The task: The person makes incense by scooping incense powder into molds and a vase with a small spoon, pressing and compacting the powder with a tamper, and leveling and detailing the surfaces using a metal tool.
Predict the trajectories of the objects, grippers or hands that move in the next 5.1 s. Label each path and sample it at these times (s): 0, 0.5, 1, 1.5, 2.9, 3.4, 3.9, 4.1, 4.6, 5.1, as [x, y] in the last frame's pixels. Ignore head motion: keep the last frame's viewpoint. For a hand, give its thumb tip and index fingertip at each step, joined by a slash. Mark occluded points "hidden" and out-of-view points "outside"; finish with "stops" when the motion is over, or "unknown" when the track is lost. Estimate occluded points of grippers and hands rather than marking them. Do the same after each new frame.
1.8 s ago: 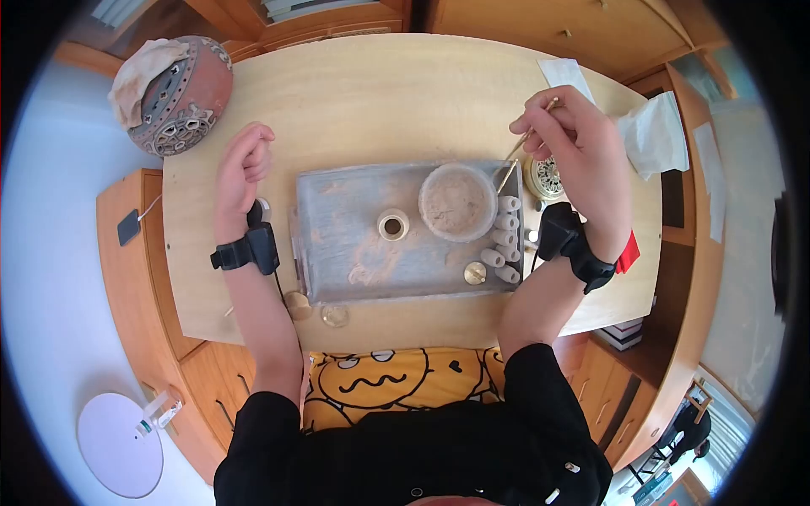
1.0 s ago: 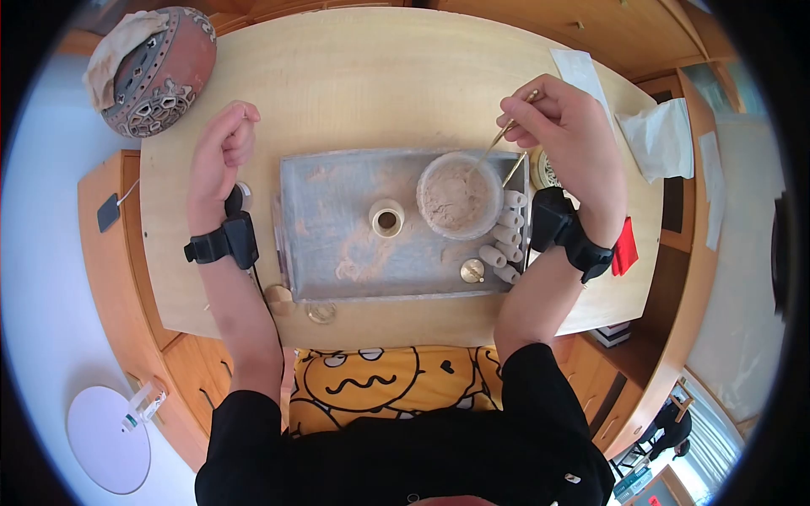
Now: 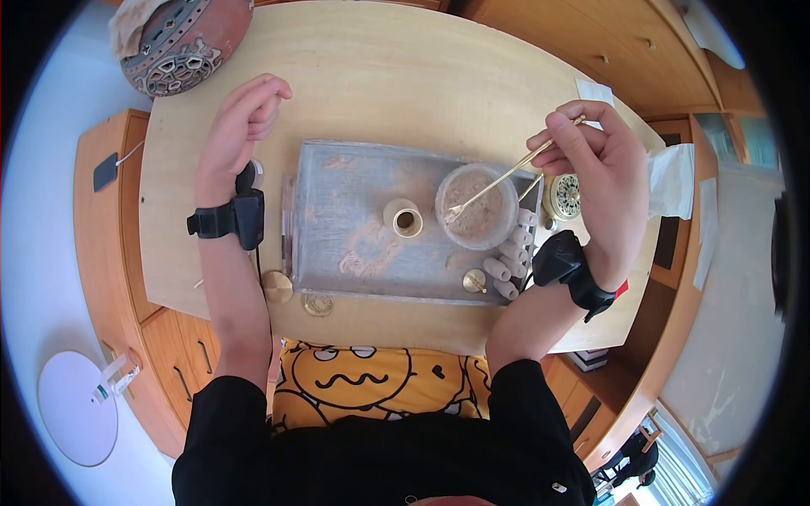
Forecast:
long brass spoon: [516, 167] [466, 176] [530, 178] [520, 175] [491, 179] [514, 181] [524, 178] [517, 177] [482, 185] [516, 179]
right hand: [555, 117]/[553, 119] [486, 130]/[503, 132] [557, 141]/[560, 140] [531, 150]/[535, 154] [523, 133]/[531, 138] [533, 148]/[534, 151] [555, 135]/[554, 142] [559, 129]/[558, 133] [516, 139]/[519, 142] [536, 150]/[537, 152]

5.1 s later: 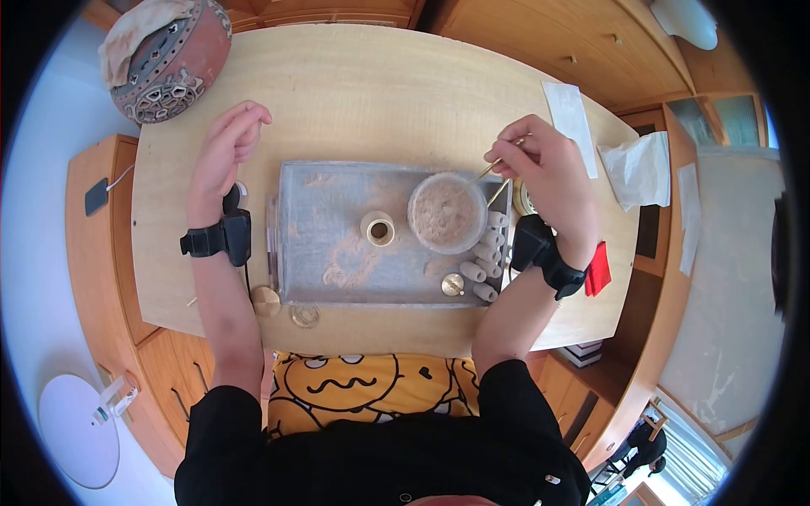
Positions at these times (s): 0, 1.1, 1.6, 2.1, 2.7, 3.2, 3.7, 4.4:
long brass spoon: [487, 171] [481, 177] [443, 185] [465, 182] [494, 191] [486, 195] [484, 192] [468, 129]
right hand: [504, 142]/[506, 144] [518, 127]/[513, 130] [464, 135]/[469, 141] [480, 135]/[488, 140] [507, 160]/[512, 164] [507, 163]/[510, 167] [501, 166]/[506, 159] [546, 188]/[557, 157]

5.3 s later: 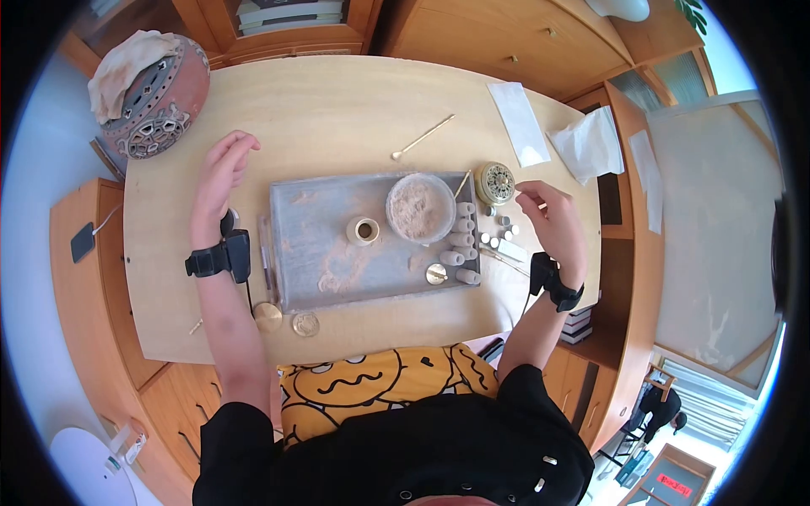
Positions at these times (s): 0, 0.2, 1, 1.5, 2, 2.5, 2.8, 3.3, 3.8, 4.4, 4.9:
small translucent cone mold: [467, 276] [467, 276] [467, 276] [467, 276] [473, 275] [505, 269] [496, 249] [456, 219] [448, 211] stops
right hand: [522, 196]/[521, 188] [516, 181]/[515, 174] [514, 262]/[514, 250] [475, 291]/[488, 270] [475, 287]/[484, 271] [507, 279]/[515, 261] [492, 259]/[501, 239] [456, 227]/[463, 211] [449, 220]/[449, 198] [444, 217]/[462, 187] [443, 219]/[465, 192]

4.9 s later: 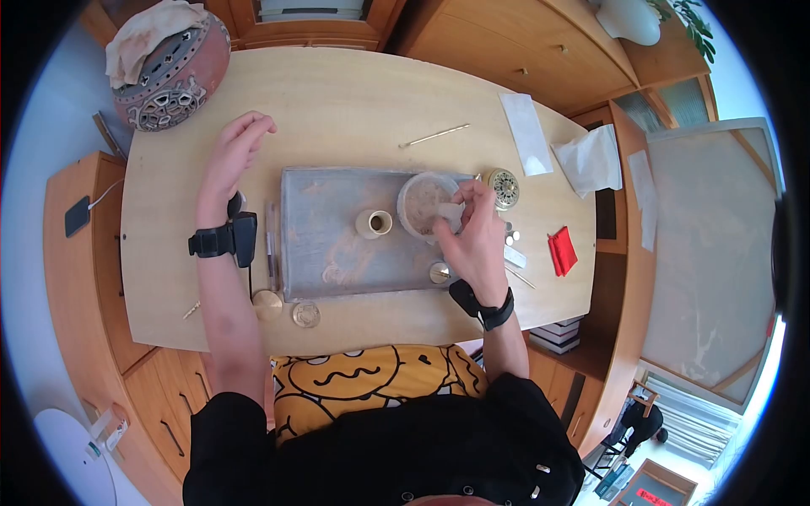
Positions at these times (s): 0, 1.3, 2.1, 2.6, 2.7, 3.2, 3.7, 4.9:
right hand: [444, 221]/[469, 196] [449, 216]/[473, 198] [441, 220]/[463, 200] [447, 213]/[474, 197] [449, 215]/[476, 199] [446, 222]/[471, 201] [461, 221]/[483, 190] [460, 210]/[485, 185]

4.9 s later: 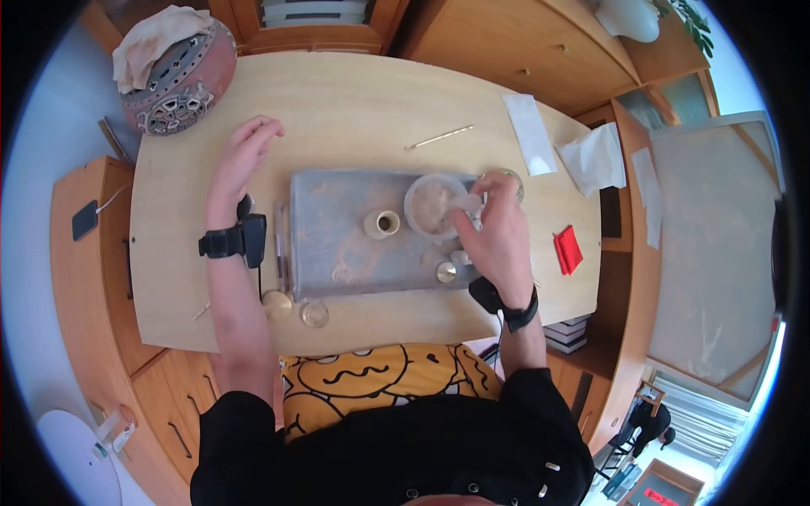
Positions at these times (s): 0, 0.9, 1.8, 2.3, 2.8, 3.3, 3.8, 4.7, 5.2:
small translucent cone mold: [463, 205] [492, 215] [476, 214] [455, 200] [463, 208] [489, 215] [562, 213] [545, 200] [546, 200]
right hand: [464, 212]/[487, 187] [500, 221]/[495, 189] [473, 221]/[491, 199] [453, 193]/[471, 172] [447, 198]/[466, 179] [499, 206]/[489, 191] [555, 219]/[559, 199] [535, 207]/[549, 196] [542, 235]/[555, 222]

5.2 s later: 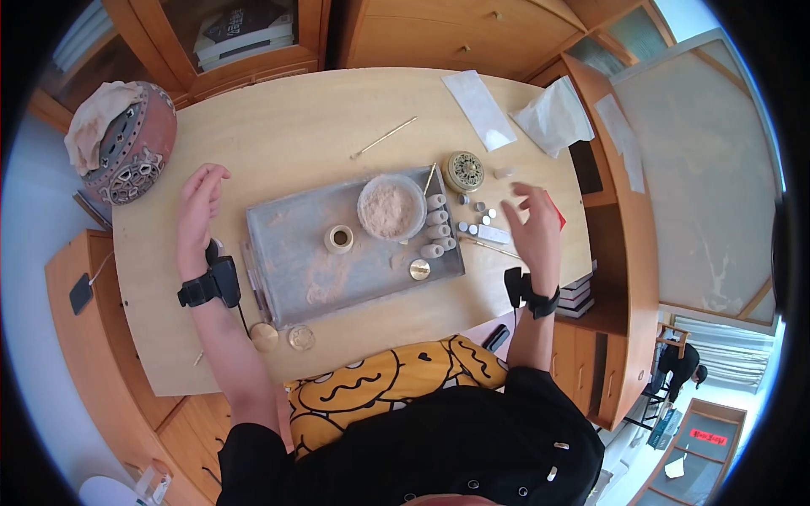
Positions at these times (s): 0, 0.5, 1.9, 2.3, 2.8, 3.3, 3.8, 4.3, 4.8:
small translucent cone mold: [445, 243] [445, 243] [445, 243] [447, 243] [462, 242] [446, 206] [413, 206] stops
right hand: [505, 209]/[516, 192] [457, 257]/[463, 235] [468, 250]/[470, 223] [448, 256]/[456, 234] [462, 252]/[471, 235] [445, 219]/[451, 198] [418, 218]/[412, 201] [410, 219]/[404, 206] [413, 214]/[406, 203]

